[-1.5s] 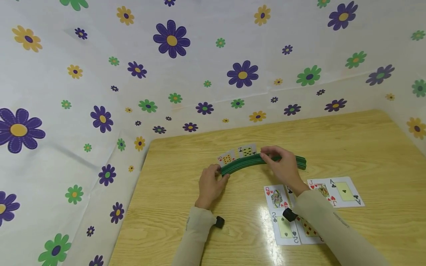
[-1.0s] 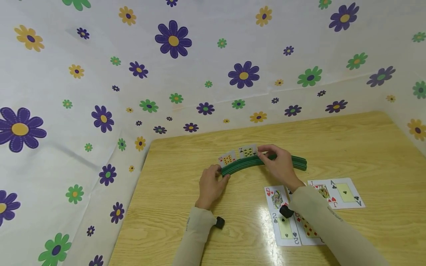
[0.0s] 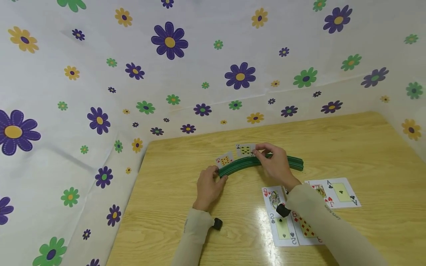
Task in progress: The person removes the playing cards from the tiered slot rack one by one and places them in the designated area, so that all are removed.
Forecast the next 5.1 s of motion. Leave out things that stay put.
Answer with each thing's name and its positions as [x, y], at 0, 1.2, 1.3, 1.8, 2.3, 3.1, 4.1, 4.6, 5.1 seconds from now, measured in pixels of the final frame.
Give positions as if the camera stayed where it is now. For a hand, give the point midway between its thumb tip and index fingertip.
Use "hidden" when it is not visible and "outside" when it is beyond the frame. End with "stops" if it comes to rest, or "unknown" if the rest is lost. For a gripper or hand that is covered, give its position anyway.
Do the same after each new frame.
seven of clubs playing card: [246, 150] [262, 159] [265, 160] [277, 169] [289, 177] [306, 190] [327, 207] [334, 216] [333, 221]
right hand: [254, 150] [268, 158] [272, 159] [285, 168] [298, 175] [314, 186] [335, 199] [341, 207] [340, 211]

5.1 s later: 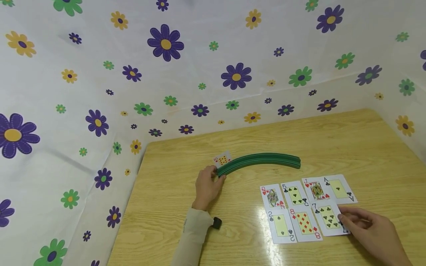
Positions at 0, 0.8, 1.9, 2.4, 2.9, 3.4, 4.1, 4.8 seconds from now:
right hand: [336, 208] [337, 205] [281, 184] [265, 173] [257, 169] [246, 163] [236, 156] [229, 156]

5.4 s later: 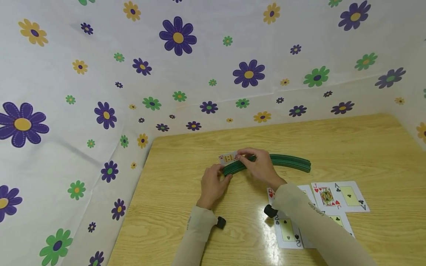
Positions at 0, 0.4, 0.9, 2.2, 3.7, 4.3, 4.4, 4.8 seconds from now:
ten of diamonds playing card: [229, 157] [233, 158] [243, 160] [278, 176] [327, 200] [346, 209] [349, 211] [358, 216]
right hand: [237, 155] [241, 155] [251, 158] [287, 173] [337, 197] [357, 203] [361, 204] [372, 209]

